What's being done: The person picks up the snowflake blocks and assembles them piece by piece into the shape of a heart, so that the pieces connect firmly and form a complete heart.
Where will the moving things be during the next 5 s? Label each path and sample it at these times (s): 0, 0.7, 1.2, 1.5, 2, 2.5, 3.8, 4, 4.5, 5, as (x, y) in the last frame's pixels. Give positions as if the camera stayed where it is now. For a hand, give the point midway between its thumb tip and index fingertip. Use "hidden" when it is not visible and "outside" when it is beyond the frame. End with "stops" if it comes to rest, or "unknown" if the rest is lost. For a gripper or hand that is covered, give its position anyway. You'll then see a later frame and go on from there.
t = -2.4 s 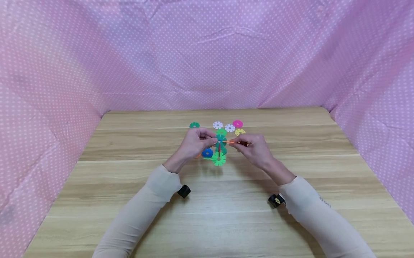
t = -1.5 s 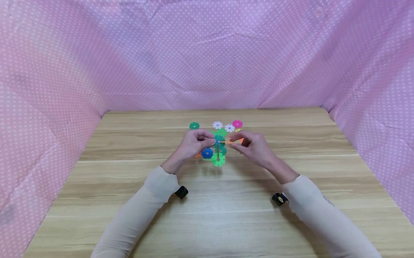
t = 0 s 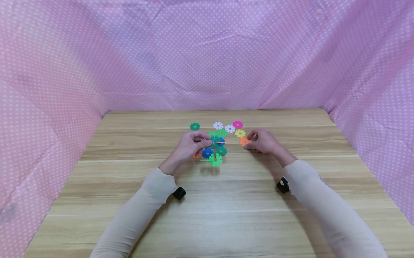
assembled snowflake block chain: (215, 147) (214, 146) (217, 146) (218, 145) (216, 144) (216, 141) (216, 140) (217, 139) (220, 138) (229, 135)
orange snowflake block: (245, 142) (240, 137) (237, 137) (234, 139) (234, 140) (234, 141) (232, 141) (231, 140) (234, 142) (244, 140)
left hand: (209, 141) (209, 140) (211, 140) (211, 139) (211, 137) (211, 136) (211, 135) (211, 134) (215, 133) (200, 132)
right hand: (246, 144) (245, 137) (241, 137) (239, 139) (238, 141) (238, 143) (236, 143) (237, 142) (239, 143) (248, 141)

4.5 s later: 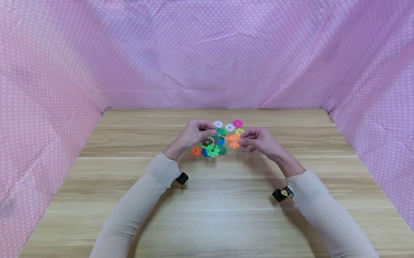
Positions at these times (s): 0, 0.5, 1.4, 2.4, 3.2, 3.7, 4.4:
assembled snowflake block chain: (220, 137) (229, 133) (240, 123) (232, 118) (229, 113) stops
orange snowflake block: (234, 141) (244, 139) (252, 134) (242, 130) (237, 128) (234, 130) (233, 131)
orange snowflake block: (196, 151) (196, 151) (197, 151) (222, 146) (231, 137) stops
left hand: (215, 132) (200, 131) (195, 151) (218, 149) (226, 143) stops
right hand: (239, 141) (248, 140) (255, 136) (245, 132) (238, 130) (236, 133) (236, 135)

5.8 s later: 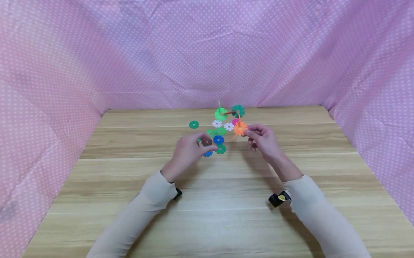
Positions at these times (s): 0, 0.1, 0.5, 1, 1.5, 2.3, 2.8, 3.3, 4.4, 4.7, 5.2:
orange snowflake block: (241, 128) (244, 128) (249, 129) (249, 129) (247, 130) (247, 129) (247, 128) (243, 126) (241, 126) (240, 127) (238, 129)
light green snowflake block: (184, 147) (184, 147) (184, 147) (185, 147) (185, 147) (184, 146) (192, 144) (217, 143) (227, 142) stops
left hand: (212, 146) (202, 141) (181, 137) (182, 145) (182, 148) (179, 145) (188, 144) (212, 143) (223, 142) stops
right hand: (244, 131) (248, 131) (252, 132) (253, 132) (250, 132) (251, 132) (251, 130) (247, 129) (244, 129) stops

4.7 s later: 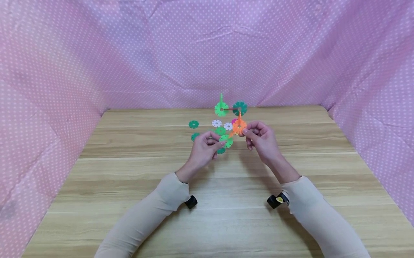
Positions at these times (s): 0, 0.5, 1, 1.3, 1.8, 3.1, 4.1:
orange snowflake block: (240, 127) (237, 128) (238, 127) (238, 127) (237, 126) (251, 124) (251, 126)
orange snowflake block: (233, 134) (232, 135) (232, 135) (232, 135) (232, 133) (248, 133) (248, 135)
light green snowflake block: (226, 141) (226, 143) (226, 141) (226, 141) (227, 141) (246, 140) (246, 141)
left hand: (223, 142) (222, 143) (222, 141) (222, 141) (223, 142) (187, 124) (190, 122)
right hand: (244, 130) (242, 131) (242, 130) (241, 130) (240, 128) (254, 126) (255, 126)

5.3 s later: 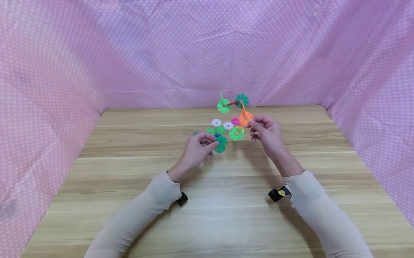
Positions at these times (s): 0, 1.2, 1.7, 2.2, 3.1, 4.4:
dark green snowflake block: (221, 142) (223, 138) (224, 140) (230, 141) (235, 145) (234, 144)
left hand: (216, 144) (221, 143) (223, 144) (214, 140) (191, 129) (193, 135)

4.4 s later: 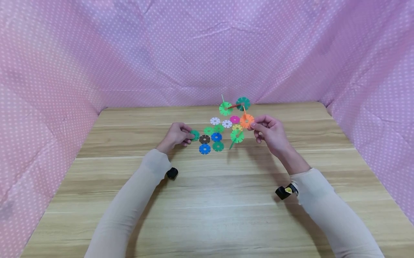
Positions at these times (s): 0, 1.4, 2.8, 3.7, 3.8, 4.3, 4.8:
assembled snowflake block chain: (245, 113) (250, 106) (255, 106) (251, 107) (251, 107) (248, 109) (248, 106)
orange snowflake block: (247, 121) (250, 112) (253, 113) (250, 114) (250, 114) (248, 116) (248, 112)
orange snowflake block: (242, 129) (242, 120) (246, 121) (243, 122) stops
light green snowflake block: (237, 136) (236, 126) (239, 127) (237, 128) stops
dark green snowflake block: (232, 144) (229, 134) (233, 135) (231, 135) stops
dark green snowflake block: (194, 135) (219, 144) (224, 143) stops
left hand: (191, 134) (216, 143) (221, 144) stops
right hand: (252, 124) (255, 116) (258, 116) (254, 117) stops

